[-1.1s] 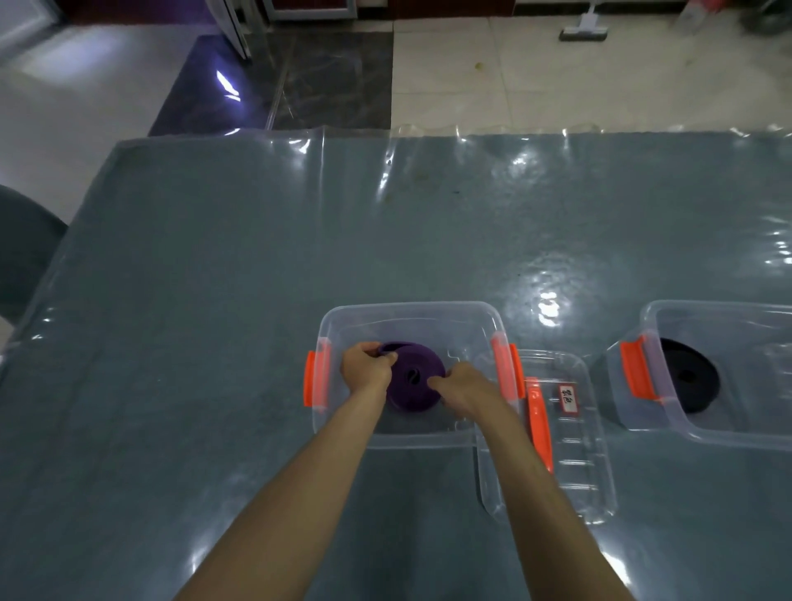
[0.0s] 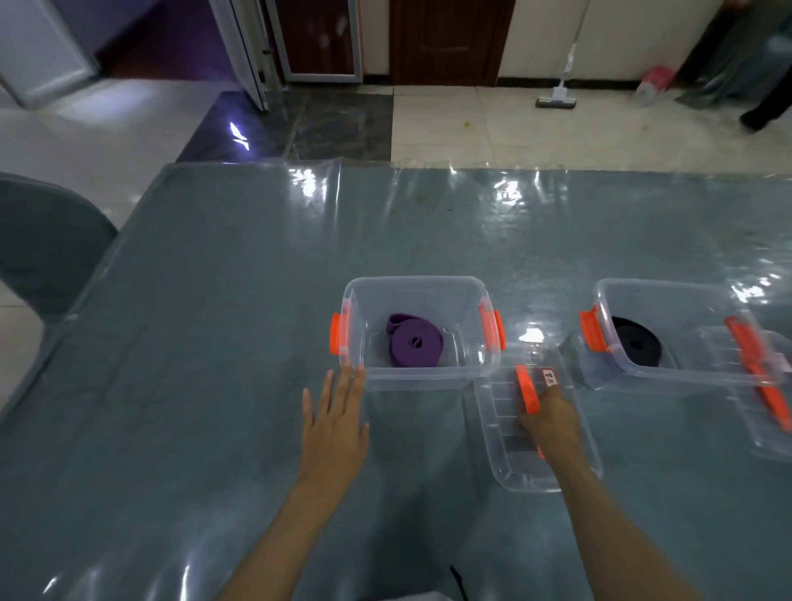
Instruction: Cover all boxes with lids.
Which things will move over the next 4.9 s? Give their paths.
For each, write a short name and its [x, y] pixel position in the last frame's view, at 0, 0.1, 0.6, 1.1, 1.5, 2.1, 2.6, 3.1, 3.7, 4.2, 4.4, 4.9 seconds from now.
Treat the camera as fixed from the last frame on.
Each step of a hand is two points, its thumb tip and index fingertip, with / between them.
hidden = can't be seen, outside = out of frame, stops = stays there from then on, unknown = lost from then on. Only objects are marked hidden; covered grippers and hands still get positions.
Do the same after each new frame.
clear lid with orange handle: [536, 419] [540, 434] [539, 415] [421, 331] [415, 326] [416, 324] stops
left hand: [362, 429]/[353, 366] [360, 429]/[354, 366] [366, 421]/[355, 367] [363, 332]/[344, 302] [356, 333]/[323, 319] [350, 331]/[345, 312] [352, 332]/[343, 302] [393, 446]/[395, 419] [540, 470]/[546, 441] [626, 424]/[645, 372] stops
right hand: [523, 417]/[541, 401] [527, 432]/[544, 425] [532, 433]/[546, 407] [430, 342]/[421, 318] [480, 328]/[462, 302] [488, 321]/[494, 309] [482, 336]/[488, 315] [531, 461]/[534, 448] [672, 464]/[671, 457] [787, 433]/[785, 416] [780, 421]/[783, 412] outside

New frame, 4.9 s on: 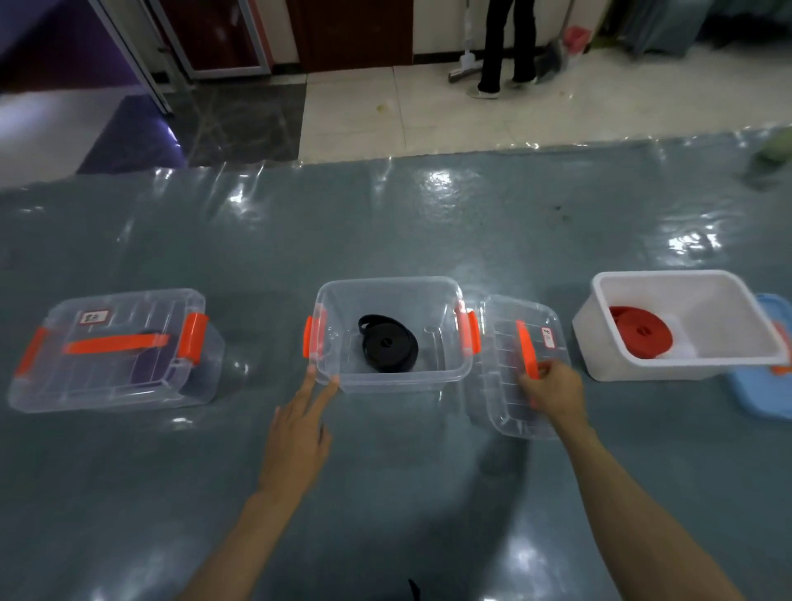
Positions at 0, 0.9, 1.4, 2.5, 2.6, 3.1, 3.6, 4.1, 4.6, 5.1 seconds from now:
clear lid with orange handle: [527, 363] [394, 330] [392, 330] [386, 329] stops
blue lid with orange handle: [767, 362] [767, 362] [767, 362] [767, 362] [767, 362] [767, 362] [767, 355] [774, 334] [685, 303] [656, 321]
left hand: [317, 436]/[333, 381] [313, 331]/[307, 312] [325, 336]/[317, 323] [451, 449]/[456, 425] [496, 456]/[500, 425] [645, 423]/[655, 371] [647, 439]/[654, 369] [648, 426]/[658, 366] [633, 360]/[631, 346] [620, 329]/[601, 306]
right hand: [521, 378]/[529, 386] [409, 338]/[400, 318] [455, 319]/[464, 324] [563, 426]/[562, 414] [600, 432]/[599, 421] [761, 423]/[748, 412] outside outside [761, 301]/[758, 300] [772, 320]/[764, 300]

